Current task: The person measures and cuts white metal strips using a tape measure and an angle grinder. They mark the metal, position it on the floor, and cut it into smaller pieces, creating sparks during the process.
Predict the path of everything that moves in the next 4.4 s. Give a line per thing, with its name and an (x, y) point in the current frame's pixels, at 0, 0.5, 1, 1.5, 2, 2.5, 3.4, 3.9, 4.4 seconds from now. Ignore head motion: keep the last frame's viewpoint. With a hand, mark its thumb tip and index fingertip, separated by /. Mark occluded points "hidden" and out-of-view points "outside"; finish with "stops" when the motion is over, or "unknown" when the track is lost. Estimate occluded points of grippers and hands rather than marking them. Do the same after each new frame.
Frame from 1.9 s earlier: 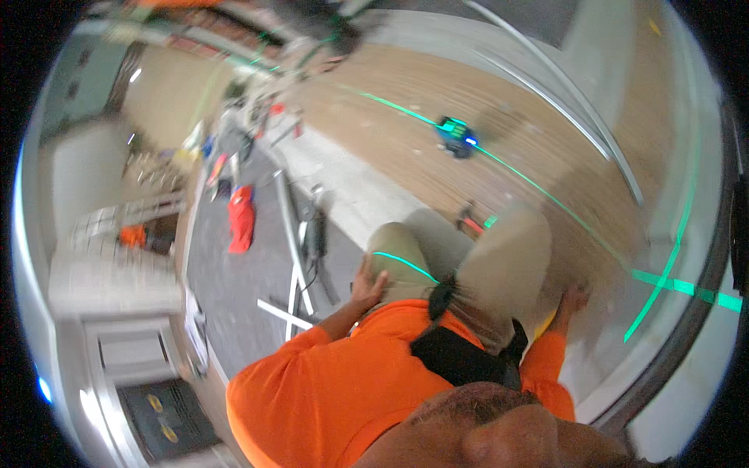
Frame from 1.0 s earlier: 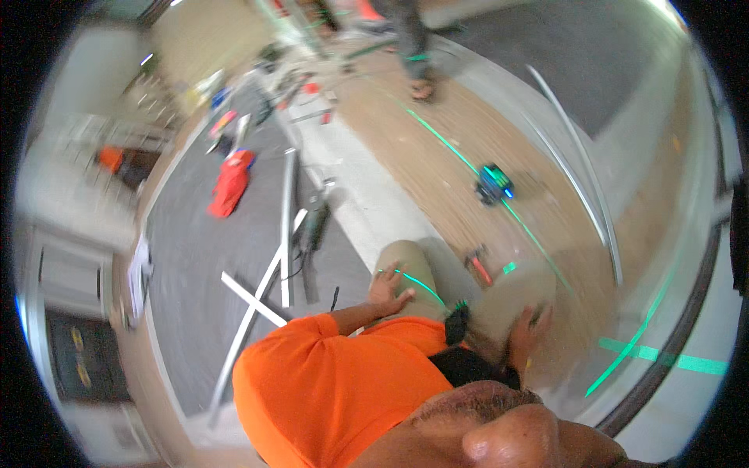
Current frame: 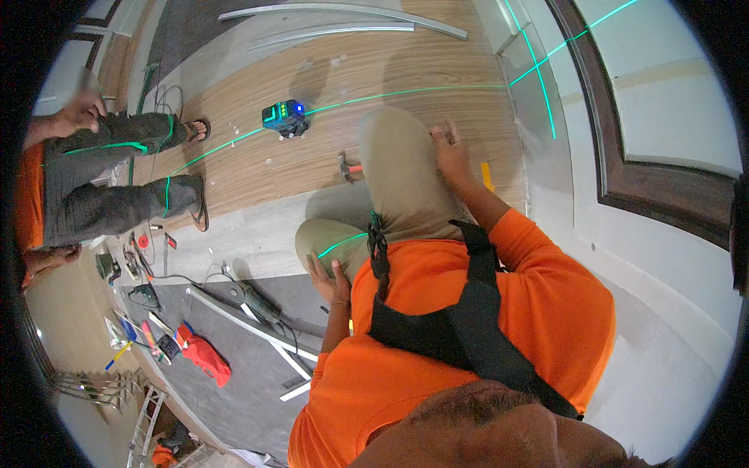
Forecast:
small black battery pack: hidden (235, 133) (235, 133) (328, 198) (331, 238) (347, 239) (353, 245) (356, 250) (358, 241)
right hand: (436, 129)/(439, 123) (492, 148)/(512, 129) (486, 136)/(498, 120) (479, 151)/(488, 134) (478, 146)/(495, 126) (479, 217)/(492, 190) (480, 215)/(497, 192) (479, 220)/(495, 198) (479, 221)/(492, 200)

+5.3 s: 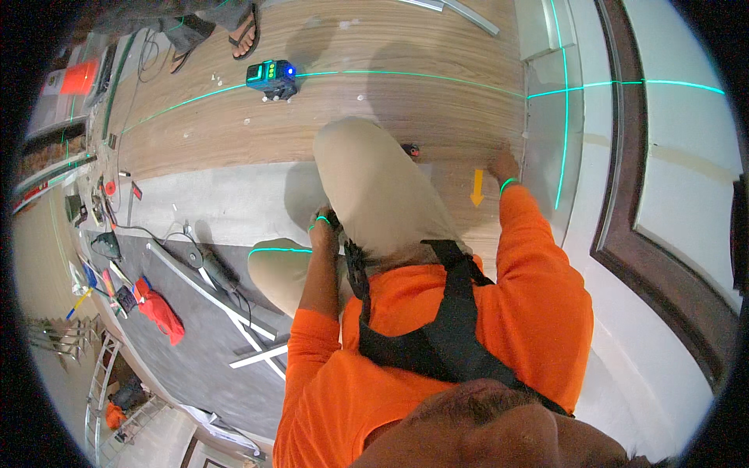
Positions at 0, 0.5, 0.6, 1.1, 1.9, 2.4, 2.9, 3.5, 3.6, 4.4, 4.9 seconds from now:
small black battery pack: (332, 219) (336, 233) (334, 235) (339, 225) hidden hidden hidden (326, 214) (325, 213) (318, 211) (310, 226)
left hand: (329, 206)/(329, 204) (329, 214)/(333, 211) (326, 214)/(329, 212) (330, 208)/(334, 208) (338, 201)/(340, 206) (337, 206)/(340, 213) (343, 200)/(344, 204) (324, 202)/(323, 200) (321, 202)/(320, 200) (329, 210)/(322, 202) (322, 224)/(313, 215)
right hand: (490, 163)/(504, 139) (496, 120)/(523, 110) (496, 122)/(522, 112) (496, 122)/(504, 115) (502, 119)/(521, 110) (497, 121)/(520, 110) (500, 131)/(504, 121) (466, 188)/(496, 179) (459, 201)/(488, 194) (460, 199)/(486, 193) (461, 191)/(482, 184)

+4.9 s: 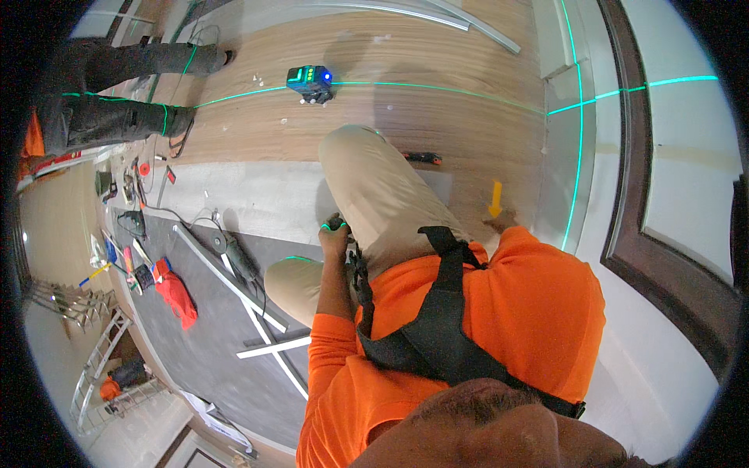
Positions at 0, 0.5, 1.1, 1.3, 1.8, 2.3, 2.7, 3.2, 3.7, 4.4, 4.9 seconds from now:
small black battery pack: (336, 223) (335, 219) (297, 208) (273, 201) (279, 214) (257, 236) (265, 307) (266, 371) (312, 337) (331, 341) (330, 319)
small dark marker: hidden hidden hidden (287, 126) (284, 159) (282, 185) (279, 203) (277, 225) (281, 205) (317, 246) (320, 274)
left hand: (347, 223)/(339, 214) (342, 214)/(336, 220) (302, 199)/(295, 198) (275, 195)/(270, 194) (271, 211)/(274, 204) (248, 232)/(253, 230) (252, 306)/(253, 306) (256, 368)/(253, 367) (303, 336)/(302, 335) (329, 351)/(325, 341) (319, 332)/(322, 312)
right hand: (484, 208)/(505, 203) (483, 195)/(499, 189) (387, 98)/(396, 91) (284, 141)/(278, 126) (272, 215)/(260, 192) (279, 201)/(275, 183) (287, 240)/(280, 225) (278, 242)/(272, 228) (287, 223)/(277, 205) (320, 255)/(313, 244) (321, 284)/(319, 273)

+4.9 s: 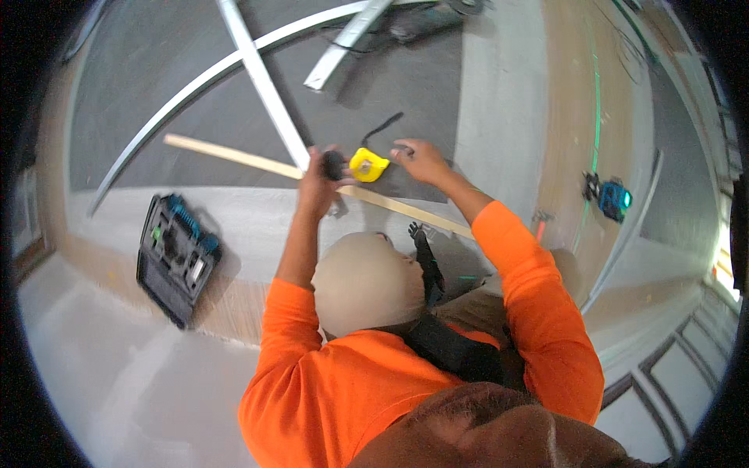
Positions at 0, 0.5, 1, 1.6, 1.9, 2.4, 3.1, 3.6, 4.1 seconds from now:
small black battery pack: (334, 165) (348, 172) (335, 175) (263, 237) (211, 257) (189, 297) (191, 297) hidden hidden
small dark marker: (405, 150) (369, 151) hidden hidden hidden hidden hidden hidden hidden
left hand: (311, 149)/(338, 147) (317, 156)/(348, 146) (325, 166)/(330, 149) (253, 239)/(245, 223) (205, 261)/(197, 257) (184, 288)/(181, 297) (190, 289)/(188, 296) (191, 276)/(194, 294) (179, 276)/(179, 282)
right hand: (394, 153)/(399, 143) (358, 158)/(357, 159) (402, 145)/(420, 121) (401, 144)/(423, 130) (409, 133)/(440, 112) (419, 145)/(445, 112) (422, 144)/(447, 112) unknown

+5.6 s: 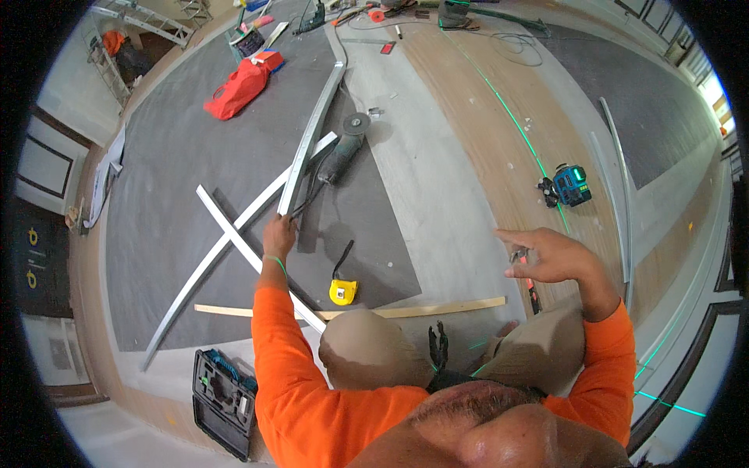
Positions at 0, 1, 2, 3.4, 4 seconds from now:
wide silver metal channel: (310, 131) (303, 149) stops
short white metal strip: (254, 260) (254, 260) (254, 260) (213, 266) (188, 139)
small dark marker: (518, 254) (505, 239) (493, 232) (451, 226) (434, 227)
left hand: (295, 222)/(290, 222) (305, 252)/(299, 242) (317, 278)/(302, 267) (248, 278)/(247, 288) (213, 135)/(206, 155)
right hand: (511, 278)/(498, 231) (497, 270)/(480, 222) (486, 255)/(470, 214) (447, 253)/(421, 211) (426, 243)/(411, 209)

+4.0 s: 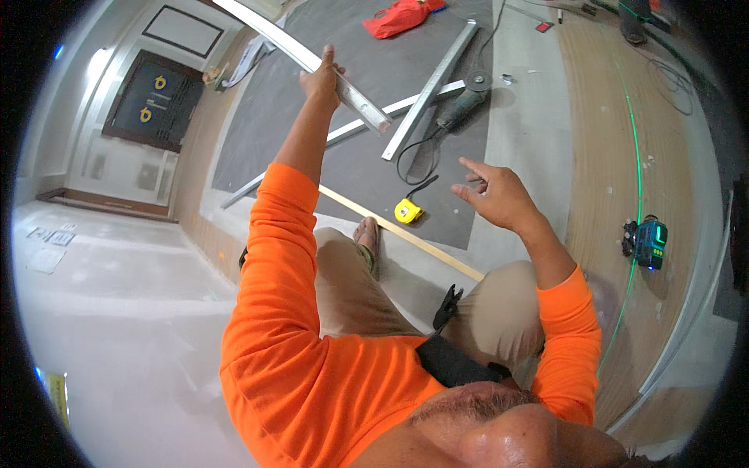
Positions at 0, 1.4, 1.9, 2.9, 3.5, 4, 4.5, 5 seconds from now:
wide silver metal channel: (431, 85) (431, 85) (431, 85) (436, 75) (353, 58) (352, 72) (394, 87) (406, 93)
short white metal strip: (298, 53) (298, 138) (283, 146) stops
small dark marker: (477, 184) (444, 147) (444, 146) (445, 145) (443, 135) (441, 130) hidden hidden
left hand: (335, 51)/(328, 63) (343, 157)/(334, 162) (340, 135)/(323, 133) (443, 110)/(442, 119) (380, 48)/(382, 52) (391, 49)/(395, 49) (450, 97)/(468, 92) (449, 147)/(456, 149)
right hand: (460, 191)/(467, 160) (425, 155)/(441, 138) (405, 171)/(414, 148) (423, 153)/(438, 130) (422, 139)/(439, 118) (420, 133)/(436, 110) (464, 107)/(457, 70) (477, 116)/(473, 89)

